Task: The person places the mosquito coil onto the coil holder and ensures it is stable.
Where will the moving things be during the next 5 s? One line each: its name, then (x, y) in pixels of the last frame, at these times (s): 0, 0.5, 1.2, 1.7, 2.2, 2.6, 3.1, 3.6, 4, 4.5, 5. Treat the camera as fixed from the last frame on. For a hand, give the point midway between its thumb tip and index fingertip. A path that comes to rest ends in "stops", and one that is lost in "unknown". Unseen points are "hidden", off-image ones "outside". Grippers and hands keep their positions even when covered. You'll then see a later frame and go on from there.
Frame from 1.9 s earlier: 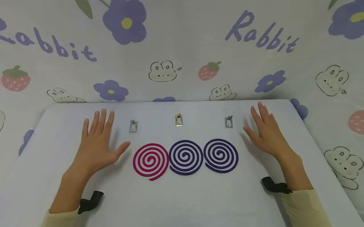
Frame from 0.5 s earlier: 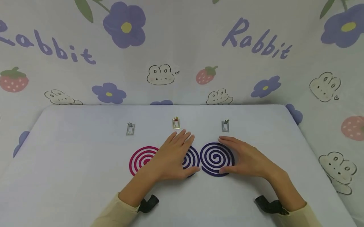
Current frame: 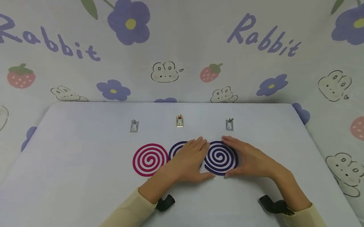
purple spiral mosquito coil: (220, 158) (221, 158) (222, 159) (221, 158) (220, 150) (218, 139) (219, 131) (222, 119) (225, 119) (228, 116) (232, 116)
left hand: (212, 155) (213, 156) (214, 155) (214, 154) (213, 148) (211, 138) (213, 131) (217, 121) (219, 119) (222, 117) (225, 117)
right hand: (222, 153) (224, 155) (224, 155) (224, 154) (224, 148) (223, 138) (225, 131) (227, 121) (230, 120) (233, 119) (237, 118)

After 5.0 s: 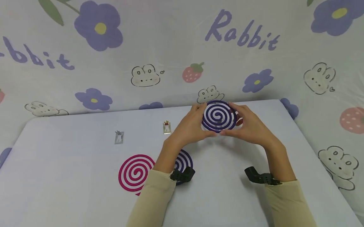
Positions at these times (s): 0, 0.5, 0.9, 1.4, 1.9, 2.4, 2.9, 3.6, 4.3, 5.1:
left hand: (212, 118) (213, 118) (212, 116) (212, 116) (212, 110) (212, 109) (214, 110) (215, 112) stops
right hand: (224, 118) (224, 119) (225, 110) (225, 109) (227, 107) (224, 107) (225, 108) (225, 110) stops

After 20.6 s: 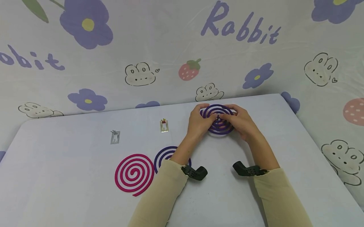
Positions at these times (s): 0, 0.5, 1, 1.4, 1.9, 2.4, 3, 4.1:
left hand: (212, 110) (212, 110) (212, 111) (212, 111) (212, 111) (211, 111) (210, 111) (195, 126)
right hand: (221, 110) (221, 111) (221, 111) (221, 112) (221, 112) (222, 111) (223, 109) (211, 109)

